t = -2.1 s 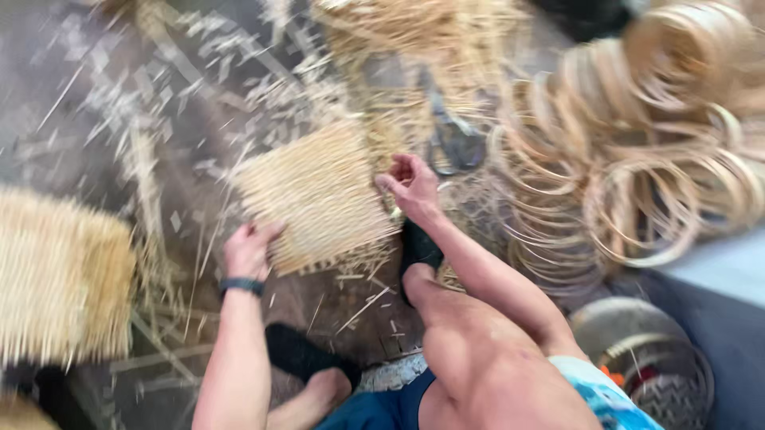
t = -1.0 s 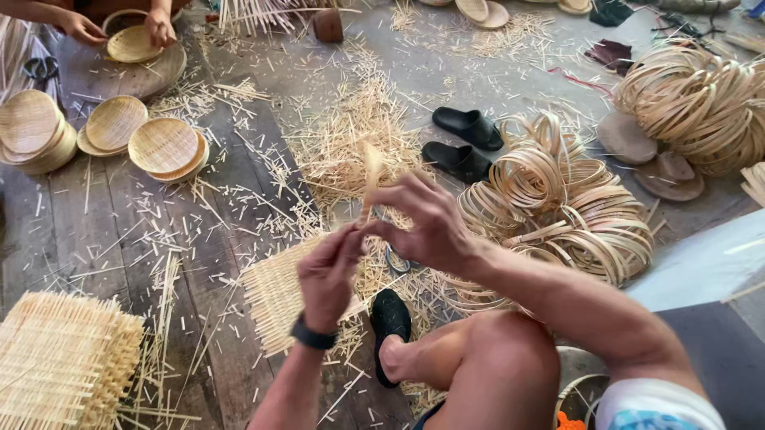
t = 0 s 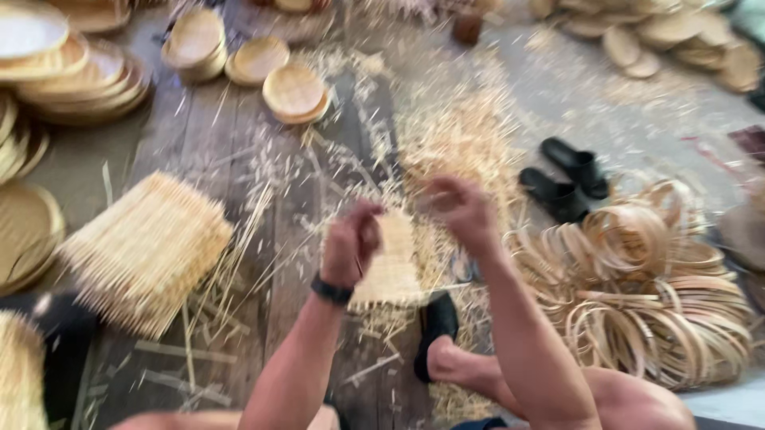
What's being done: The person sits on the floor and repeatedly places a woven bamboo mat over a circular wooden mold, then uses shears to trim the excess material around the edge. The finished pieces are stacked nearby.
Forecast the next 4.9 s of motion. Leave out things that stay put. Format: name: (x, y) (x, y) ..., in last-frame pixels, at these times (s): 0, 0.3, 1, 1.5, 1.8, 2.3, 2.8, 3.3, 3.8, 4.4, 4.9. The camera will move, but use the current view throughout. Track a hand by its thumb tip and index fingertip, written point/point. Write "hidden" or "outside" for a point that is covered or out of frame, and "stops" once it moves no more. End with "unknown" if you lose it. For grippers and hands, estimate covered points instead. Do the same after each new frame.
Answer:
woven bamboo mat: (382, 260) (382, 260) (382, 260) (382, 260) (382, 260) (382, 260) (382, 260) (382, 260) (370, 240) (373, 258) (424, 244)
bamboo hoop: (404, 221) (402, 248) (394, 258) (385, 260) (383, 276) (383, 277) (383, 280) (381, 286) (383, 275) (383, 296) (410, 263)
left hand: (361, 200)/(380, 213) (348, 208)/(362, 220) (344, 234)/(343, 248) (337, 250)/(344, 260) (345, 272)/(344, 269) (346, 280)/(342, 275) (347, 287)/(342, 283) (336, 283)/(337, 284) (378, 252)/(380, 251) (377, 251)/(366, 268) (401, 280)/(395, 269)
right hand: (427, 195)/(428, 185) (452, 205)/(438, 221) (438, 217)/(452, 242) (439, 232)/(432, 247) (416, 267)/(420, 264) (418, 271)/(422, 266) (419, 276)/(422, 271) (413, 275)/(422, 272) (369, 311)/(360, 275) (389, 256)/(389, 264) (532, 259)/(539, 263)

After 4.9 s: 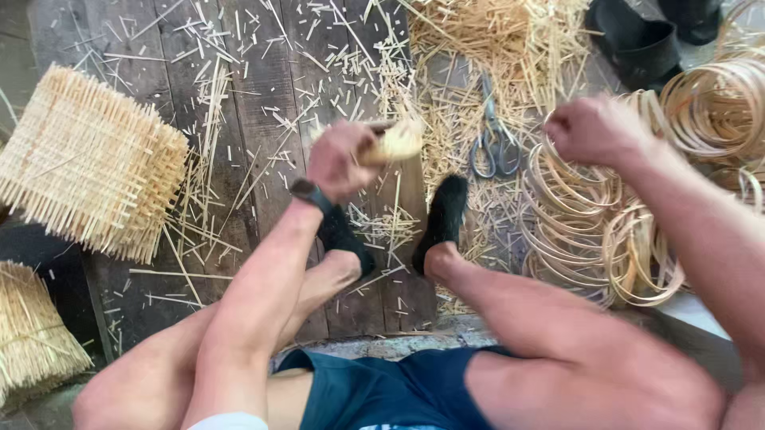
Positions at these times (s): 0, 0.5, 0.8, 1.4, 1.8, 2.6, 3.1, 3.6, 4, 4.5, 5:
woven bamboo mat: (390, 143) (370, 160) (374, 156) (366, 165) (374, 167) (371, 163) (373, 170) (370, 161) (370, 165) stops
bamboo hoop: (385, 146) (363, 170) (372, 165) (367, 171) (376, 174) (371, 172) (376, 177) (372, 171) (373, 175) stops
round wooden mold: (373, 134) (362, 169) (373, 166) (370, 172) (378, 173) (373, 173) (376, 179) (372, 172) (373, 176) stops
large metal shears: (491, 129) (485, 144) (492, 151) (444, 179) (450, 172) (437, 164) (439, 159) (448, 172) (424, 156) (429, 160) (430, 161)
left hand: (375, 166)/(367, 152) (395, 184)/(343, 147) (395, 188)/(375, 137) (394, 193)/(366, 150) (403, 196)/(381, 151) (399, 203)/(378, 151) (391, 206)/(388, 157) (392, 188)/(364, 148) (392, 196)/(372, 152) (377, 209)/(379, 161) (384, 203)/(373, 154)
right hand: (545, 136)/(553, 139) (477, 182)/(498, 163) (469, 182)/(472, 182) (436, 202)/(459, 200) (465, 180)/(476, 177) (456, 170)/(466, 165) (453, 169)/(469, 158) (455, 189)/(462, 183) (447, 170)/(461, 163) stops

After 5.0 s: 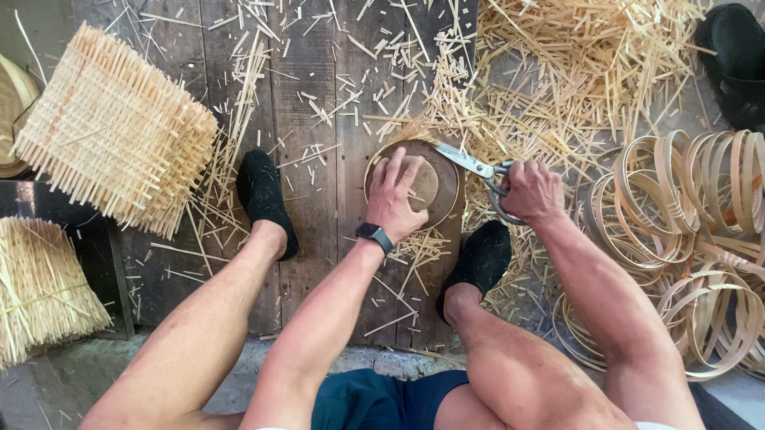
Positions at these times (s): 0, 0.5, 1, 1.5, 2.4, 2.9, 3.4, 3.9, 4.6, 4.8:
woven bamboo mat: (411, 182) hidden hidden hidden hidden hidden hidden hidden (413, 181) (394, 186)
bamboo hoop: (411, 184) (411, 182) (414, 186) (415, 185) (414, 194) (419, 198) (420, 196) (419, 178) (413, 181) (394, 186)
round wooden mold: (411, 184) (413, 182) (416, 186) (418, 187) (418, 196) (422, 197) (422, 196) (420, 179) (447, 208) (494, 208)
large metal shears: (483, 171) (489, 170) (477, 166) (524, 169) (533, 141) stops
left hand: (422, 212)/(420, 159) (440, 204)/(407, 150) (432, 218)/(439, 159) (418, 219)/(444, 171) (427, 150)/(420, 143) (428, 140)/(422, 137) (383, 183)/(374, 180) (396, 209)/(401, 209) (384, 168)/(389, 161) (356, 171)/(354, 178)
right hand: (506, 181)/(521, 173) (507, 177)/(522, 168) (491, 187)/(516, 163) (525, 188)/(537, 196) (508, 174)/(542, 157) (461, 194)/(466, 193) (462, 205)/(464, 205) (449, 207)/(443, 207) (457, 215)/(459, 183) (517, 220)/(505, 194)

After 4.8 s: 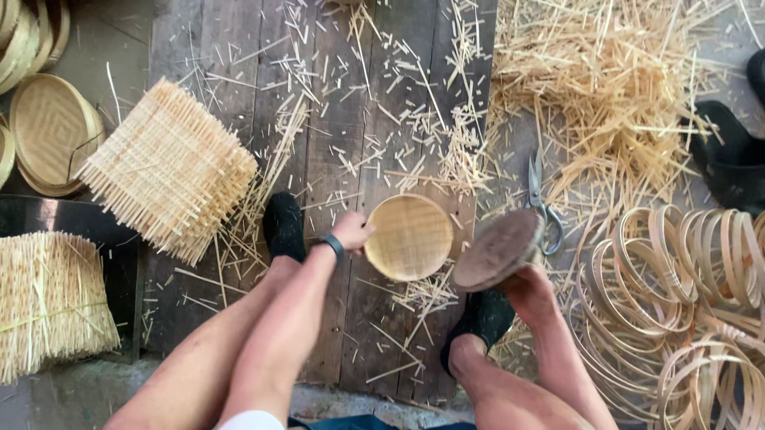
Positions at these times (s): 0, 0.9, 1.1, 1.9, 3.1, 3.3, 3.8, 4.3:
woven bamboo mat: (408, 236) (340, 22) stops
bamboo hoop: (408, 236) (340, 22) stops
round wooden mold: (497, 250) (425, 241) (411, 232) (407, 234) hidden hidden hidden hidden
woven bamboo mat: (161, 165) (161, 165) (161, 165) (336, 159) (425, 224) stops
bamboo hoop: hidden hidden hidden hidden hidden (667, 256) (723, 315) outside
small bamboo hoop: hidden hidden hidden hidden hidden (634, 254) (594, 233) (594, 233)
left hand: (375, 220)/(372, 227) (404, 226)/(403, 224) (286, 181)/(267, 158) (343, 232)/(348, 217) (350, 205)/(331, 193) (335, 187)/(319, 178) (372, 171)/(348, 153) (521, 240)/(526, 216)
right hand: (520, 268)/(508, 245) (465, 246)/(453, 243) (458, 244)/(452, 243) (497, 227)/(469, 230) (671, 279)/(687, 270) (660, 301)/(662, 292) (674, 331)/(680, 329) (710, 312)/(719, 314)

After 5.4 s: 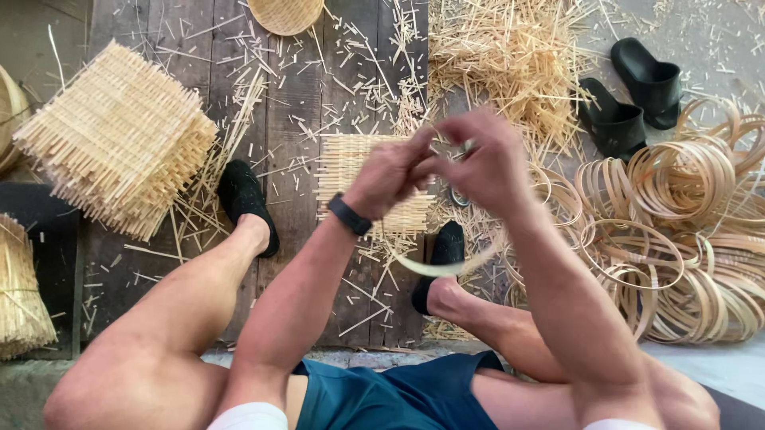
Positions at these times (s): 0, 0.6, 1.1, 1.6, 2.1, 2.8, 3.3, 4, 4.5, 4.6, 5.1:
round wooden mold: hidden hidden hidden hidden hidden hidden hidden hidden (396, 158) (391, 165) (368, 185)
woven bamboo mat: (371, 185) (371, 185) (371, 185) (371, 185) (371, 185) (371, 185) (385, 162) (373, 183) (404, 142) (411, 158) (380, 171)
bamboo hoop: (445, 203) (415, 180) (400, 166) (386, 190) (387, 191) (378, 193) (385, 182) (377, 196) (399, 154) (402, 165) (370, 183)
small bamboo hoop: (516, 179) (516, 179) (516, 179) (516, 179) (516, 179) (516, 179) (516, 179) (516, 179) (516, 179) (518, 184) (542, 196)
left hand: (400, 120)/(411, 156) (378, 123)/(374, 147) (349, 129)/(355, 141) (344, 191)/(343, 176) (346, 194)/(339, 186) (337, 200)/(333, 195) (376, 149)/(377, 142) (367, 154)/(365, 161) (393, 170)/(383, 147) (388, 197)/(388, 176) (394, 193)/(362, 159)
right hand: (446, 146)/(451, 125) (478, 129)/(486, 165) (450, 154)/(446, 163) (426, 185)/(431, 181) (427, 185)/(431, 178) (417, 187)/(422, 182) (362, 222)/(359, 184) (383, 152)/(387, 159) (501, 179)/(502, 176) (495, 216)/(498, 198) (537, 204)/(552, 201)

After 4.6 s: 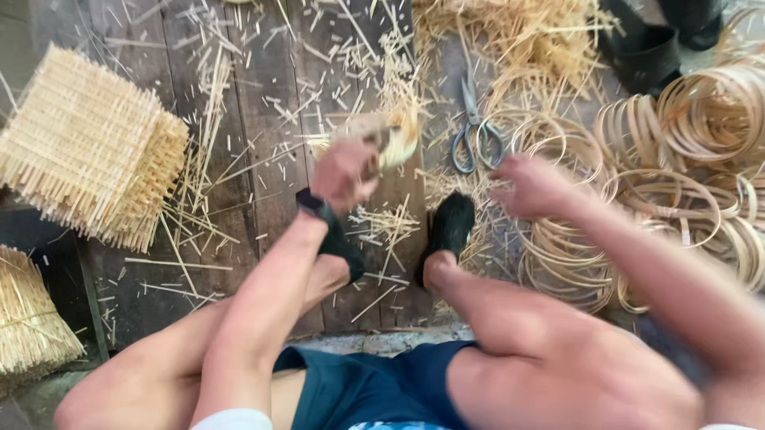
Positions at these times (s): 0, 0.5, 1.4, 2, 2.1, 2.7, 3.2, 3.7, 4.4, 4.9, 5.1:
round wooden mold: (373, 143) (352, 165) (370, 157) (379, 160) (381, 162) (386, 169) (385, 172) (387, 173) (381, 170) (381, 172) (373, 170)
large metal shears: (473, 124) (473, 124) (467, 165) (439, 156) (431, 153) (459, 160) (458, 173) (446, 166) (444, 159) (432, 151) (439, 153)
woven bamboo mat: (390, 141) (355, 159) (371, 152) (379, 156) (381, 159) (382, 164) (382, 168) (384, 168) (378, 166) (378, 167) (372, 165)
bamboo hoop: (385, 143) (352, 166) (369, 158) (379, 161) (381, 162) (386, 170) (385, 173) (387, 173) (381, 170) (381, 172) (374, 170)
small bamboo hoop: (524, 148) (551, 164) (551, 164) hidden hidden hidden hidden hidden hidden hidden hidden
left hand: (373, 180)/(370, 158) (381, 173)/(340, 139) (388, 184)/(365, 133) (395, 184)/(380, 136) (394, 187)/(384, 137) (411, 190)/(373, 140) (410, 187)/(378, 143) (410, 191)/(382, 144) (404, 194)/(379, 143) (391, 203)/(395, 147) (393, 199)/(380, 145)
right hand: (495, 192)/(499, 170) (546, 169)/(565, 163) (462, 191)/(472, 185) (452, 172)/(468, 159) (453, 165)/(467, 156) (461, 179)/(486, 161) (458, 192)/(483, 172) (451, 190)/(476, 172) (459, 167)/(473, 157) (449, 166)/(466, 149) (457, 162)/(467, 152)

